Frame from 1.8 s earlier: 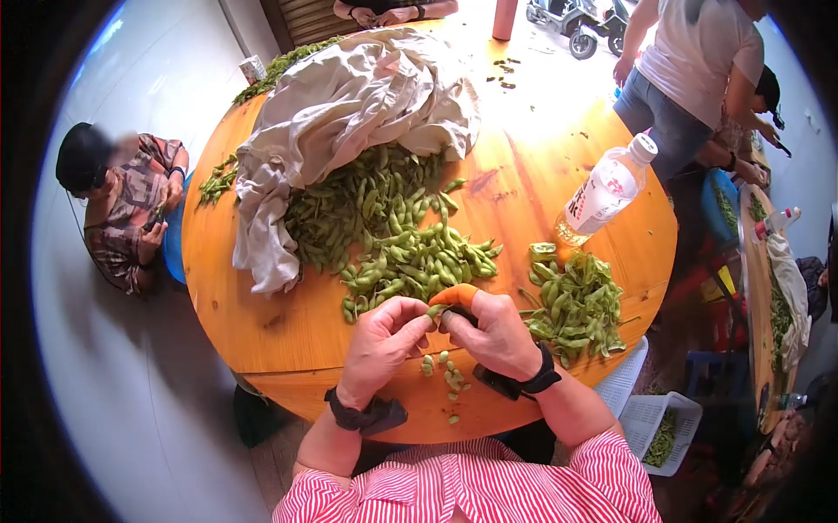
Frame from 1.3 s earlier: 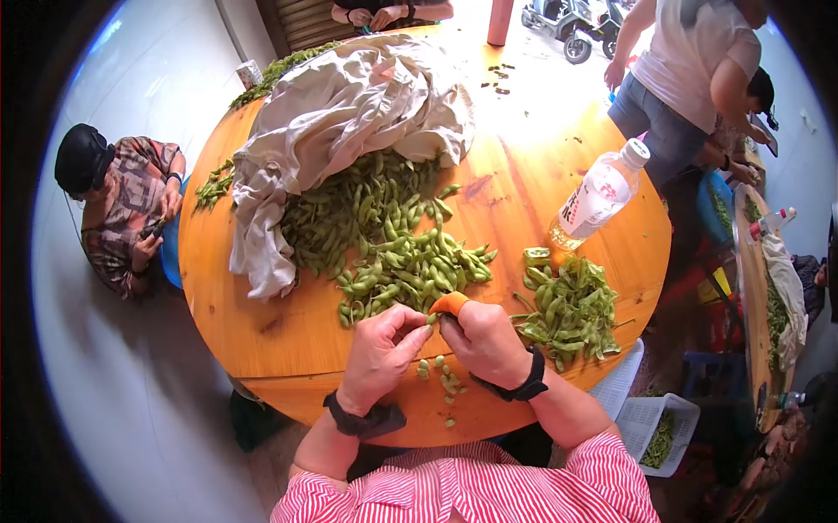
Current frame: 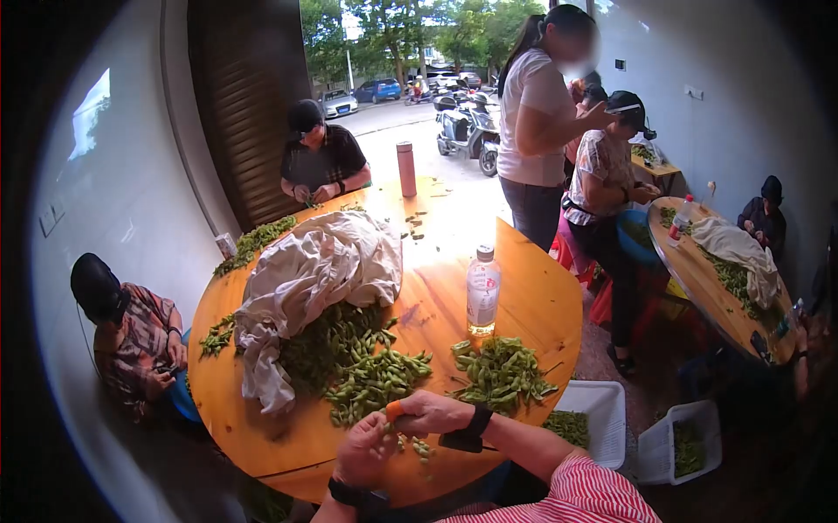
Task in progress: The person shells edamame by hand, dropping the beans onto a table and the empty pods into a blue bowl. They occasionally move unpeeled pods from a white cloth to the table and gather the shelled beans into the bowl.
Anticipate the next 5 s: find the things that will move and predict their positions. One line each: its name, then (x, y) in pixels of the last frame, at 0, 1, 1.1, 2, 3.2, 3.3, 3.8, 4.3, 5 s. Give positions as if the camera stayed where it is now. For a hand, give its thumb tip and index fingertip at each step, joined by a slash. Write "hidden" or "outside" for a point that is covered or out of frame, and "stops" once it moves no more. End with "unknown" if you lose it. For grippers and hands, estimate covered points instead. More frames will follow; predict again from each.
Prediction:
green edamame pod: (392, 425) (406, 433) (405, 433) (408, 429) (411, 425) (409, 426) (416, 426) (452, 380) hidden
left hand: (380, 422)/(382, 425) (397, 430)/(405, 432) (394, 427)/(405, 430) (402, 422)/(404, 426) (408, 430)/(409, 425) (408, 431)/(409, 424) (402, 435)/(404, 433) (385, 427)/(384, 417) (395, 427)/(399, 424)
right hand: (393, 427)/(389, 428) (411, 429)/(409, 435) (412, 427)/(410, 433) (411, 426)/(408, 421) (415, 429)/(413, 422) (416, 431)/(414, 422) (429, 418)/(428, 413) (459, 387)/(457, 374) (416, 419)/(407, 408)

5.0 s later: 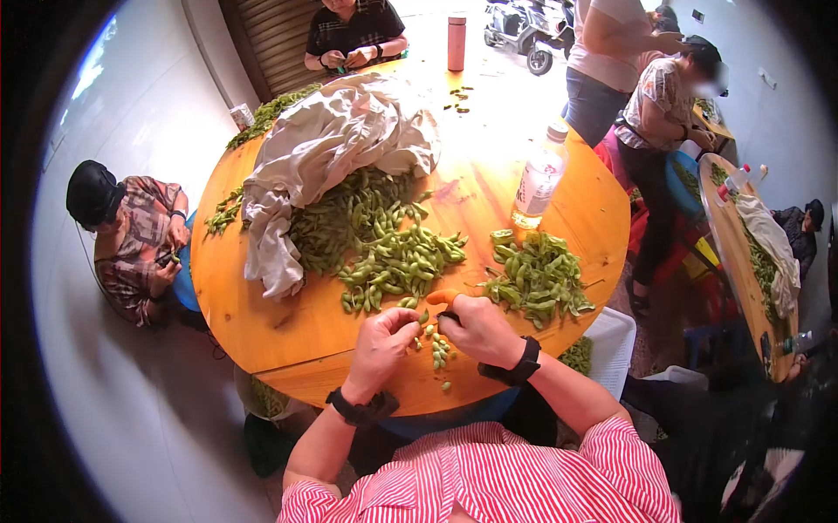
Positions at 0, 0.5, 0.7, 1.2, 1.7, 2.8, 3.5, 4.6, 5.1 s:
green edamame pod: (423, 318) (432, 323) (430, 325) (425, 332) hidden (426, 334) hidden hidden (441, 331)
left hand: (418, 322)/(422, 320) (426, 327)/(422, 324) (425, 330)/(421, 328) (415, 329)/(418, 329) (423, 335)/(418, 335) (424, 341)/(416, 332) (417, 321)/(422, 337) (427, 329)/(434, 328) (429, 332)/(429, 330)
right hand: (444, 316)/(435, 300) (440, 331)/(445, 326) (437, 330)/(439, 327) (435, 330)/(431, 327) (437, 338)/(436, 333) (432, 332)/(431, 329) (435, 336)/(439, 328) (437, 331)/(431, 331) (435, 339)/(446, 326)

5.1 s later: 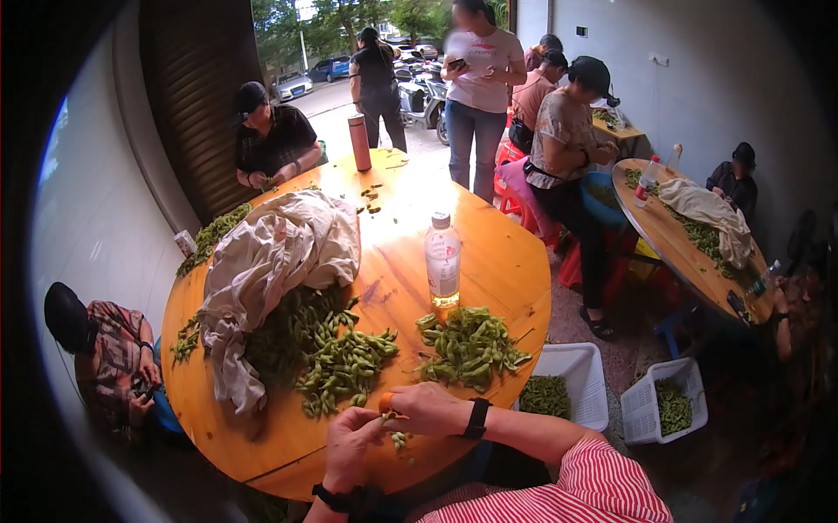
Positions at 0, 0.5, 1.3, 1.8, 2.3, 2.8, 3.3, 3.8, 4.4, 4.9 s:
green edamame pod: (388, 416) (403, 397) (424, 371) hidden hidden hidden hidden hidden hidden hidden
green edamame pod: hidden hidden hidden (348, 400) (363, 405) (377, 411) (384, 420) (387, 424) (382, 420) (365, 406)
left hand: (378, 419)/(378, 417) (380, 417)/(384, 416) (395, 437)/(391, 432) (351, 403)/(344, 397) (364, 409)/(364, 406) (377, 418)/(372, 415) (382, 423)/(378, 421) (394, 432)/(382, 428) (372, 414)/(379, 415) (360, 406)/(368, 407)
right hand: (383, 424)/(392, 411) (392, 424)/(400, 418) (440, 372)/(438, 371) (418, 393)/(406, 390) (388, 402)/(378, 385) (385, 410)/(384, 406) (392, 413)/(390, 410) (393, 427)/(395, 419) (391, 419)/(386, 415) (427, 371)/(430, 369)

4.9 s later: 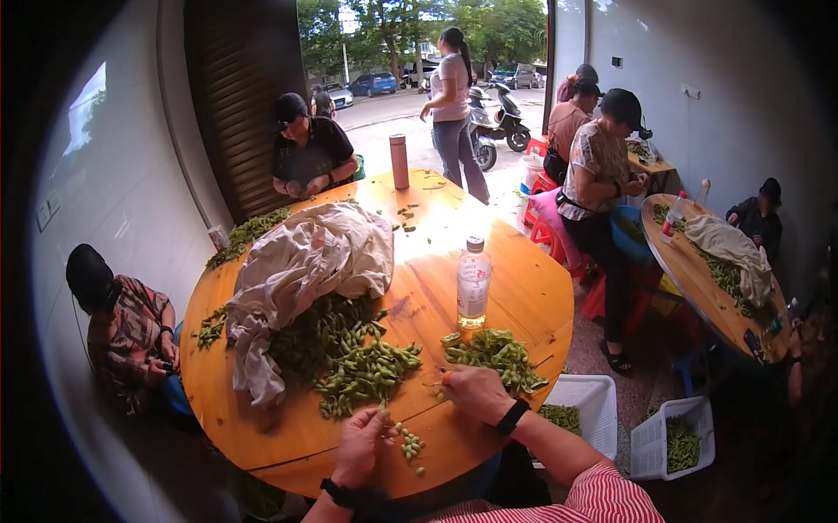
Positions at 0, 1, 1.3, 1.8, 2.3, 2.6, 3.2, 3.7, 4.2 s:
green edamame pod: (384, 412) hidden hidden (400, 423) (441, 387) hidden hidden hidden hidden
green edamame pod: (382, 403) (382, 403) (382, 403) (382, 403) (382, 403) (381, 404) (406, 418) stops
left hand: (378, 411)/(386, 413) (393, 417)/(403, 420) (389, 418)/(400, 418) (392, 430)/(396, 424) (367, 412)/(369, 406) (381, 412)/(375, 404) (400, 424)/(399, 421) stops
right hand: (447, 385)/(450, 384) (403, 430)/(405, 420) (398, 427)/(403, 419) (417, 411)/(418, 405) (454, 387)/(447, 379) (430, 412)/(421, 406) (415, 418)/(412, 410) (415, 424)/(420, 421) (412, 421)/(416, 420)

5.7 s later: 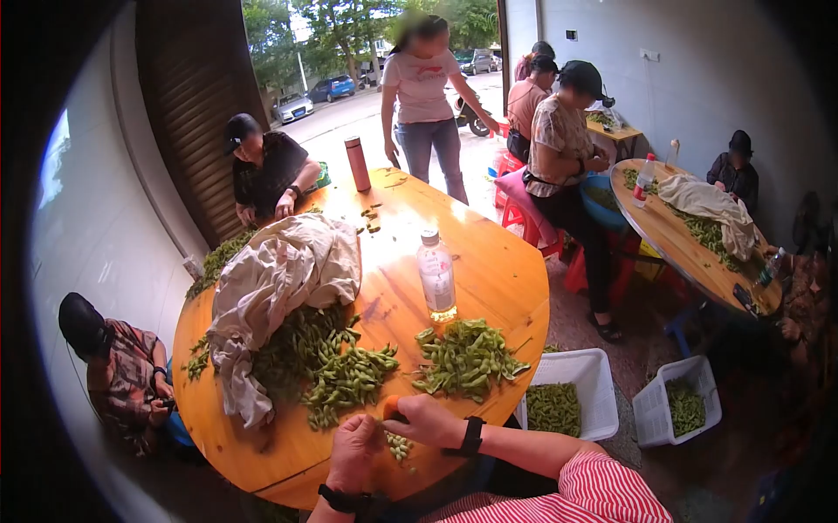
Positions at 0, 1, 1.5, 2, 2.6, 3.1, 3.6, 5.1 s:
green edamame pod: hidden hidden hidden (368, 400) (383, 410) (386, 414) (390, 413) (373, 414)
left hand: (368, 415)/(377, 426) (385, 425)/(386, 426) (377, 407)/(372, 402) (367, 404)/(361, 403) (378, 416)/(378, 417) (379, 417)/(383, 415) (387, 419)/(382, 417) (369, 410)/(374, 414)
right hand: (385, 426)/(390, 417) (402, 416)/(407, 413) (433, 381)/(432, 374) (420, 405)/(412, 402) (398, 407)/(394, 402) (397, 411)/(391, 404) (396, 411)/(395, 407) (394, 420)/(390, 416)

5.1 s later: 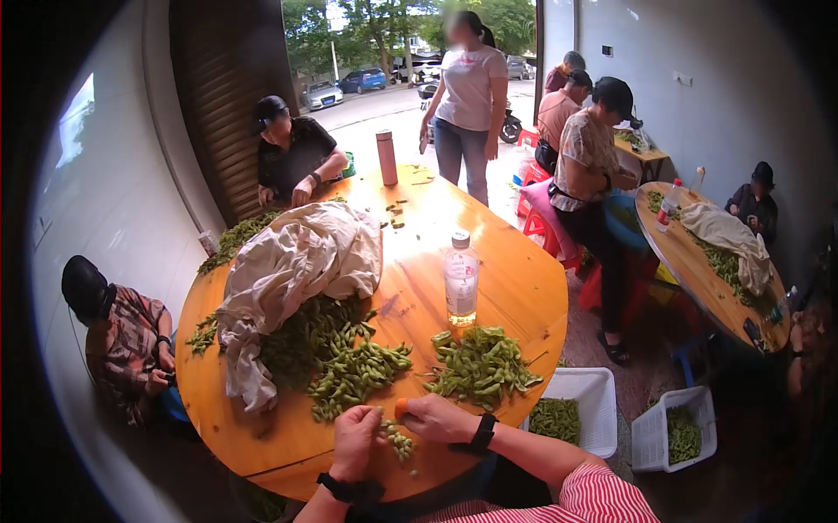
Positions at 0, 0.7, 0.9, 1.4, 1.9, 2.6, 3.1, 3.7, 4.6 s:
green edamame pod: (381, 412) (393, 416) (395, 421) (392, 421) (398, 421) (393, 414) (375, 422) (385, 421) (390, 426)
left hand: (377, 408)/(382, 412) (383, 410)/(392, 416) (389, 414)/(397, 420) (386, 414)/(389, 420) (398, 423)/(397, 421) (391, 423)/(393, 419) (392, 421)/(391, 417) (391, 420)/(392, 419) (391, 430)/(391, 426)

